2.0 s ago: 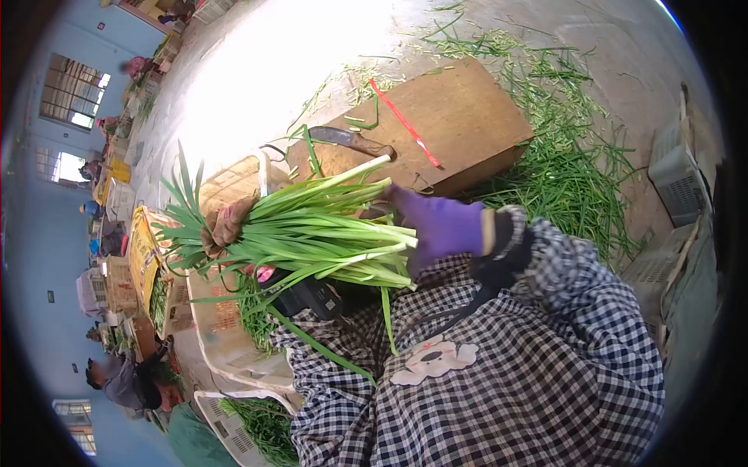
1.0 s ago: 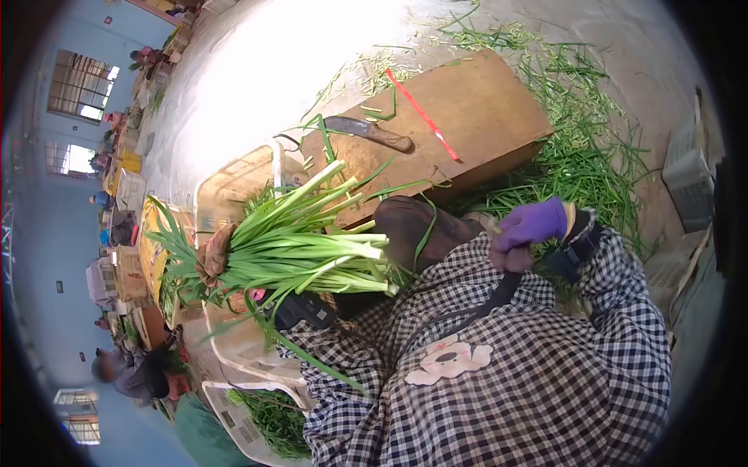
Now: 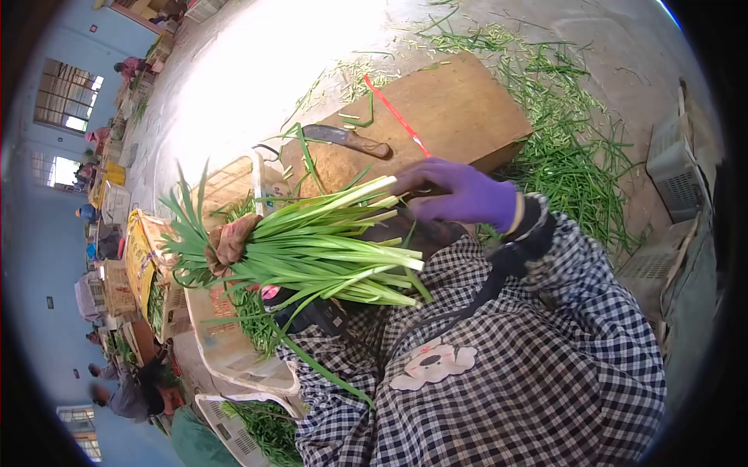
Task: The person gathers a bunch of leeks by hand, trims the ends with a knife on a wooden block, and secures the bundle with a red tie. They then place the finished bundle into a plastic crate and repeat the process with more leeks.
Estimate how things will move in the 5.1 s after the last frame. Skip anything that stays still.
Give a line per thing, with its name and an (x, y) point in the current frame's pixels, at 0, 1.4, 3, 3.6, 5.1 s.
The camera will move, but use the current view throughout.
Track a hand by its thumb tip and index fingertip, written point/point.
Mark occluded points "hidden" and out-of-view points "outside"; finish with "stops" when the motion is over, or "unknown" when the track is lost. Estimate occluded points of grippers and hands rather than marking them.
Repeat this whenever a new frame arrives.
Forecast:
first bunch of green leeks: (294, 245) (287, 257) (250, 247) (357, 255) (378, 258)
left hand: (202, 258)/(210, 258) (203, 264)/(220, 268) (207, 249)/(201, 248) (309, 326)/(271, 292) (406, 289)/(403, 272)
right hand: (418, 216)/(402, 187) (448, 192)/(454, 197) (406, 268)/(390, 282) (351, 226)/(310, 212) (568, 138)/(568, 129)

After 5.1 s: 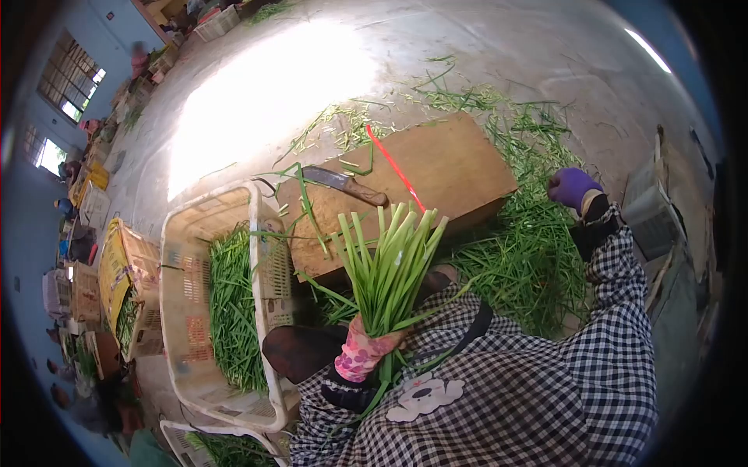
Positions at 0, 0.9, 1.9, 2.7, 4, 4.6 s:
first bunch of green leeks: (381, 298) (406, 304) (377, 304) (383, 303) (336, 333) (88, 345)
left hand: (408, 327)/(405, 312) (415, 335)/(419, 307) (399, 335)/(395, 315) (402, 328)/(400, 304) (278, 276)/(274, 251) (52, 315)/(36, 294)
right hand: (551, 193)/(552, 185) (482, 205)/(476, 209) (558, 188)/(568, 184) (455, 258)/(423, 224) (235, 367)/(169, 288) (309, 313)/(295, 287)

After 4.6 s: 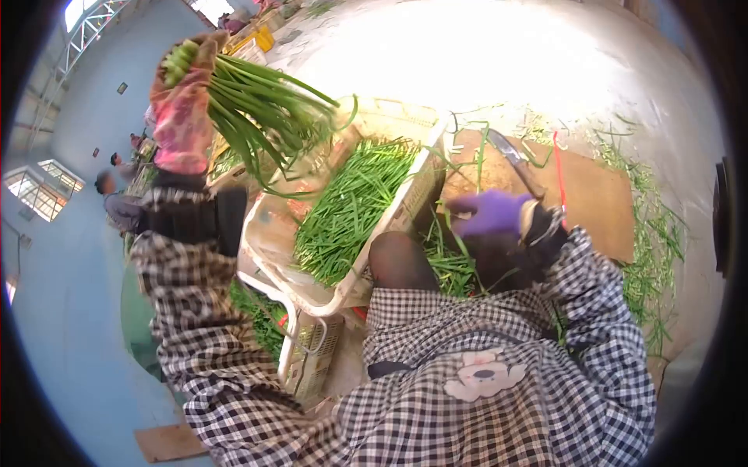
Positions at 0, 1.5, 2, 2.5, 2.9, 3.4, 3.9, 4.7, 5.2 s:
first bunch of green leeks: (251, 99) (570, 63) (601, 202) (597, 210) (602, 208) (602, 201) stops
second bunch of green leeks: hidden hidden hidden hidden hidden (404, 184) (419, 181) (390, 181) (374, 185)
left hand: (222, 56)/(214, 34) (520, 71)/(514, 52) (576, 234)/(573, 206) (581, 196)/(588, 175) (574, 192)/(584, 170) (403, 171)/(383, 156) (412, 180)/(402, 170) (384, 175)/(372, 167) (368, 167)/(363, 156)
right hand: (459, 229)/(454, 205) (595, 85)/(597, 67) (599, 190)/(597, 182) (594, 198)/(593, 192) (592, 212)/(591, 180) (563, 222)/(565, 204) (533, 213)/(532, 203) (365, 156)/(391, 140) (360, 164)/(363, 159)

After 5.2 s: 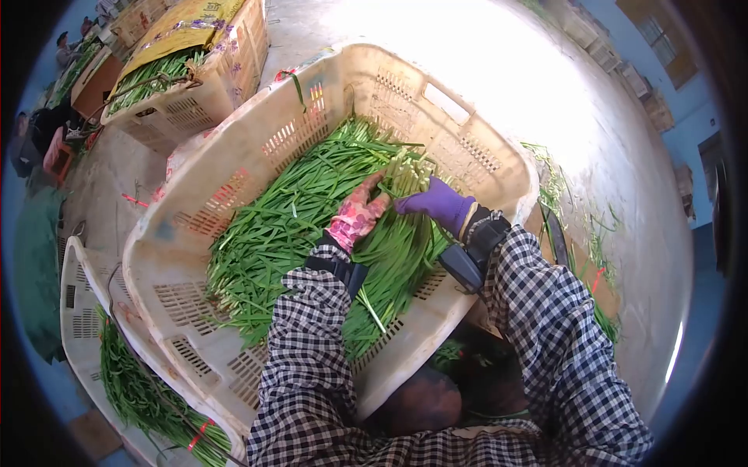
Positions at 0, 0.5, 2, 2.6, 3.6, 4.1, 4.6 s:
second bunch of green leeks: (397, 243) (393, 241) (584, 333) (510, 300) (460, 280) (458, 285) (464, 288)
knife with wooden handle: (557, 242) (557, 242) (557, 242) (563, 263) (540, 300) (527, 291) (537, 308)
left hand: (389, 200)/(381, 170) (364, 181)/(364, 165) (576, 359)/(626, 259) (540, 322)/(553, 273) (522, 299)/(521, 278) stops
right hand: (396, 209)/(393, 190) (397, 186)/(396, 175) (580, 304)/(580, 272) (581, 297)/(589, 277) (567, 338)/(568, 328) (547, 326)/(550, 319) (554, 338)/(556, 332)

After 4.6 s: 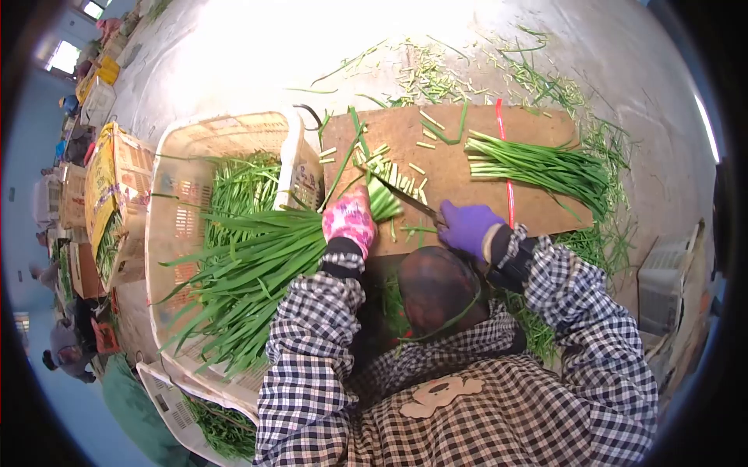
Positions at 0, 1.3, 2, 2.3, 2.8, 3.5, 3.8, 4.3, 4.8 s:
second bunch of green leeks: (280, 248) (388, 245) (446, 199) (405, 168) (309, 203) (168, 315) (195, 387) (264, 443) (328, 316)
knife with wooden handle: (415, 204) hidden (418, 178) stops
left hand: (360, 211)/(358, 199) (173, 279)/(191, 248) (298, 234)/(318, 209) (309, 230)/(336, 203) (249, 303)/(216, 275) (180, 326)/(167, 268) (152, 386)/(150, 349) outside/(156, 443) (264, 345)/(211, 338)
right hand: (444, 228)/(450, 217) (352, 369)/(331, 337) (526, 189)/(524, 143) (390, 144)/(390, 90) (286, 166)/(260, 145) (522, 346)/(492, 119) (444, 330)/(454, 230) (467, 288)/(452, 264) (577, 300)/(575, 288)

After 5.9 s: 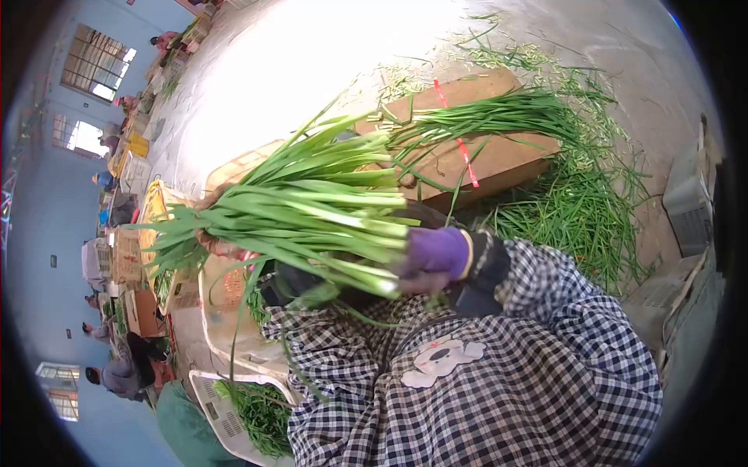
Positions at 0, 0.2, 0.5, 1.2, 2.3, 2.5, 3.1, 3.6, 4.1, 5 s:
second bunch of green leeks: (286, 216) (260, 233) (286, 230) (296, 232) (345, 229) (330, 223) (359, 238) (352, 238) (331, 255) (296, 257)
left hand: (197, 217)/(210, 190) (202, 247)/(217, 215) (194, 226)/(223, 223) (196, 257)/(201, 238) (267, 228)/(273, 210) (262, 218)/(267, 204) (297, 218)/(305, 194) (294, 219)/(307, 193) (261, 249)/(267, 251) (236, 269)/(228, 262)
right hand: (403, 286)/(388, 275) (480, 269)/(475, 269) (439, 257)/(419, 223) (408, 293)/(388, 249) (428, 240)/(412, 219) (516, 204)/(505, 212) (433, 208)/(429, 193) (389, 197)/(362, 191) (448, 188)/(450, 186) (543, 221)/(548, 213)

